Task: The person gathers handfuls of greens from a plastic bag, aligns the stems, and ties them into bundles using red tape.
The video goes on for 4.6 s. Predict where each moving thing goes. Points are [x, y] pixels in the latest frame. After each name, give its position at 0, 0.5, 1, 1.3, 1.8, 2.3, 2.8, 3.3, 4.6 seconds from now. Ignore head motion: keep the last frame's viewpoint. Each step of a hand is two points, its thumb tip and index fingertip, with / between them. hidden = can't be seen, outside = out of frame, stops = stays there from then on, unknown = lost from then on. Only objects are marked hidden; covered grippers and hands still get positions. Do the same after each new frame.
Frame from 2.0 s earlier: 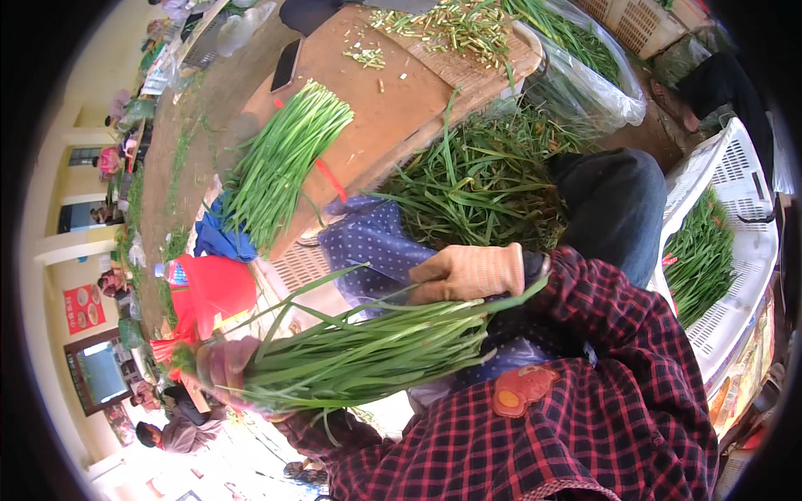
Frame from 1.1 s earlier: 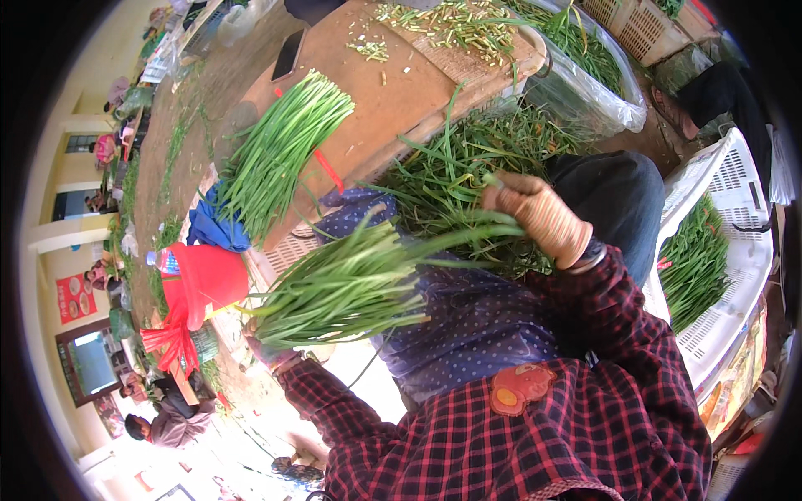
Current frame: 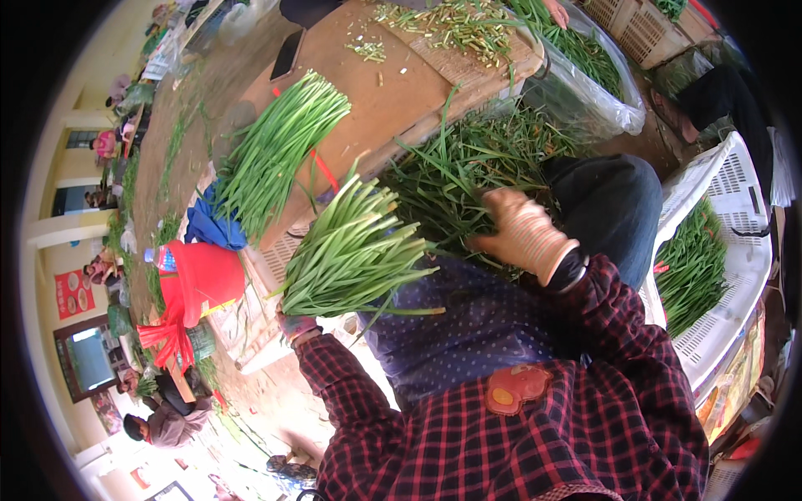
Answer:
bunch of garlic chives: [348, 257] [350, 258] [348, 258] [351, 260] [352, 261] [352, 262] [352, 265] [356, 264] [365, 272]
left hand: [301, 291]/[297, 285] [323, 294]/[313, 282] [305, 297]/[306, 281] [306, 296]/[303, 286] [296, 293]/[301, 281] [297, 296]/[303, 282] [295, 304]/[304, 288] [297, 312]/[307, 292] [284, 325]/[292, 309]
right hand: [470, 243]/[483, 201] [503, 203]/[512, 188] [417, 270]/[411, 262] [494, 212]/[500, 186] [435, 270]/[439, 260] [438, 267]/[429, 231] [418, 243]/[430, 208] [491, 171]/[498, 138] [440, 240]/[445, 229]

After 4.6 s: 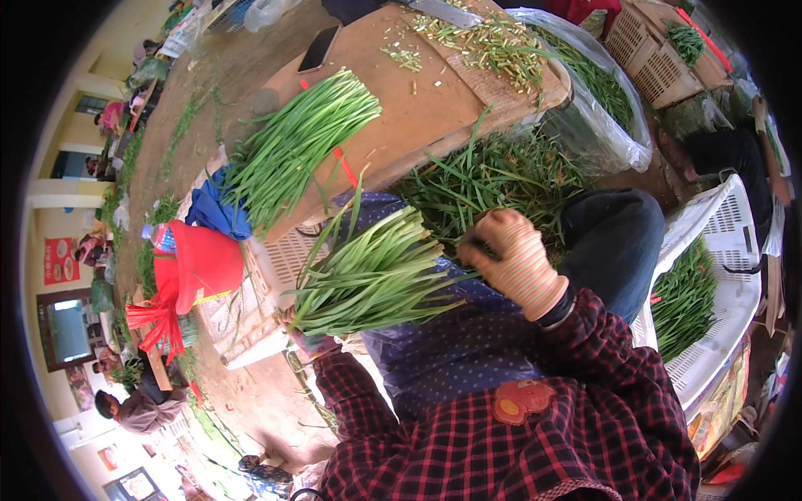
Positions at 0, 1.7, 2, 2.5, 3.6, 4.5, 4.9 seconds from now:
bunch of garlic chives: [366, 278] [360, 297] [357, 304] [356, 314] [352, 298] [334, 302] [337, 293]
left hand: [277, 322]/[287, 307] [252, 322]/[272, 316] [239, 317]/[263, 328] [227, 321]/[257, 335] [202, 263]/[244, 295] [179, 273]/[201, 294] [157, 262]/[181, 278]
right hand: [461, 252]/[466, 242] [453, 257]/[446, 242] [410, 253]/[407, 244] [398, 216]/[407, 181] [401, 264]/[397, 263] [452, 312]/[426, 302] [489, 291]/[478, 329]

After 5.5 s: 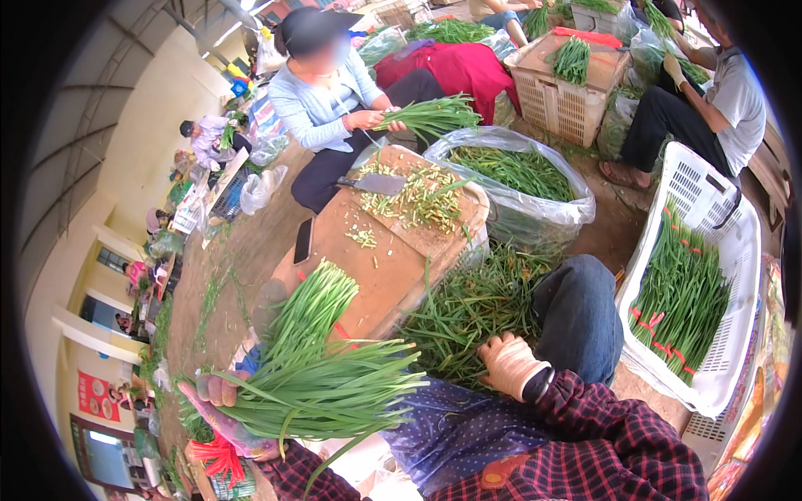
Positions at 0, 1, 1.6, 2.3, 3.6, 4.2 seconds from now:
bunch of garlic chives: [320, 395] [341, 362] [326, 335] [315, 334] [294, 282] [291, 271]
left hand: [182, 382]/[211, 404] [228, 299]/[242, 288] [204, 289]/[218, 279] [206, 260]/[221, 257] [178, 240]/[191, 230] [174, 245]/[187, 235]
right hand: [477, 376]/[476, 350] [454, 373]/[440, 375] [467, 368]/[469, 358] [444, 344]/[442, 349] [446, 360]/[443, 366] [407, 380]/[401, 373]

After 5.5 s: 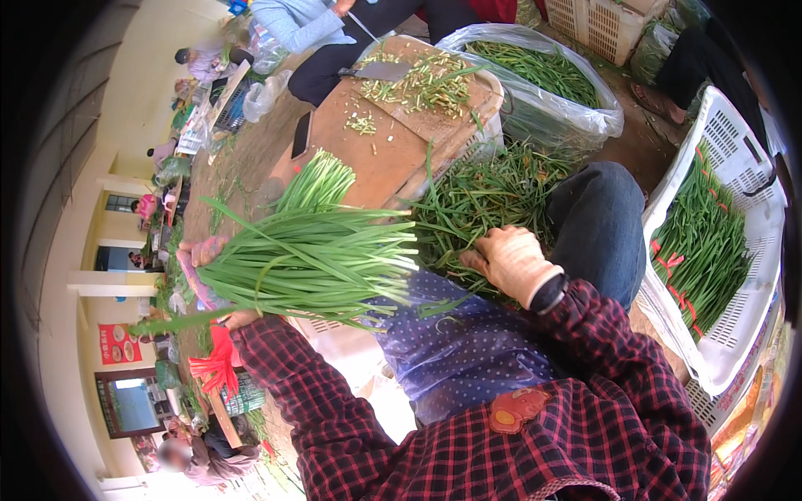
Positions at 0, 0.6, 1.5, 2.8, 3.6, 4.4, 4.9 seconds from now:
bunch of garlic chives: [303, 263] [353, 286] [421, 282] [419, 325] [423, 322] [425, 321] [436, 334]
left hand: [179, 254]/[183, 240] [268, 331]/[293, 328] [435, 304]/[388, 276] [441, 362]/[437, 335] [441, 352]/[427, 328] [442, 353]/[428, 327] [449, 353]/[425, 325]
right hand: [464, 259]/[484, 252] [444, 218]/[392, 246] [429, 267]/[409, 269] [442, 205]/[439, 204] [423, 276]/[427, 272] [458, 243]/[467, 235] [423, 302]/[407, 296]

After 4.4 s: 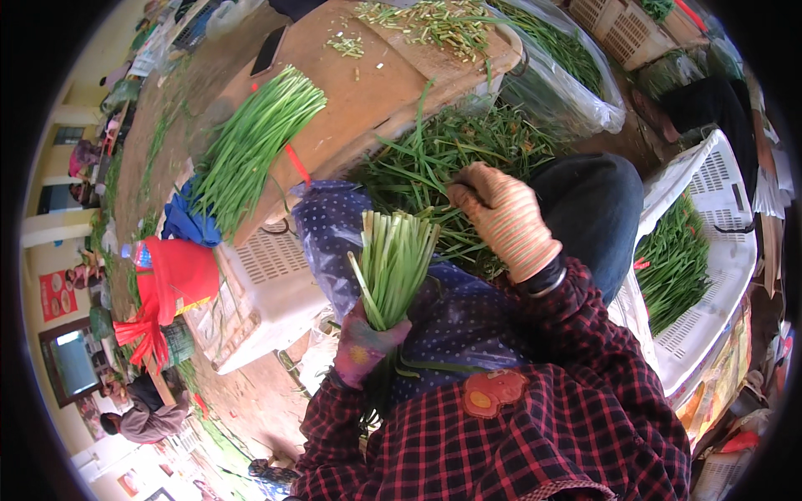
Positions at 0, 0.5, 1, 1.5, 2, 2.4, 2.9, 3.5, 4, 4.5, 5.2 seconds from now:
bunch of garlic chives: [390, 283] [401, 299] [409, 287] [418, 289] [421, 292] [413, 292] [411, 287] [412, 291] [418, 296] stops
right hand: [452, 201]/[463, 194] [408, 268]/[388, 257] [456, 275]/[451, 263] [509, 199]/[509, 194] [456, 208]/[453, 202] [421, 251]/[432, 231] [409, 213]/[420, 216] [440, 250]/[423, 209] [453, 218]/[450, 201] [430, 267]/[451, 248] [442, 259]/[448, 245]

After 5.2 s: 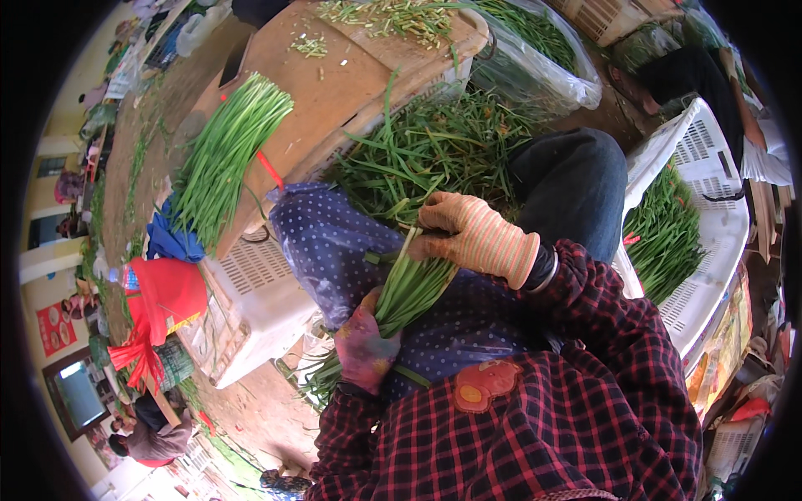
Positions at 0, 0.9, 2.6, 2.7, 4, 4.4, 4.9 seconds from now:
bunch of garlic chives: [405, 293] [403, 290] [364, 271] [365, 271] [360, 269] [360, 273] [336, 257]
left hand: [401, 320]/[380, 288] [395, 323]/[377, 288] [335, 285]/[354, 249] [335, 285]/[354, 248] [338, 285]/[331, 248] [337, 286]/[343, 246] [332, 286]/[304, 250]
right hand: [420, 252]/[426, 237] [434, 224]/[430, 230] [433, 190]/[444, 182] [428, 203]/[439, 190] [434, 209]/[432, 197] [392, 245]/[399, 226] [475, 159]/[481, 154]

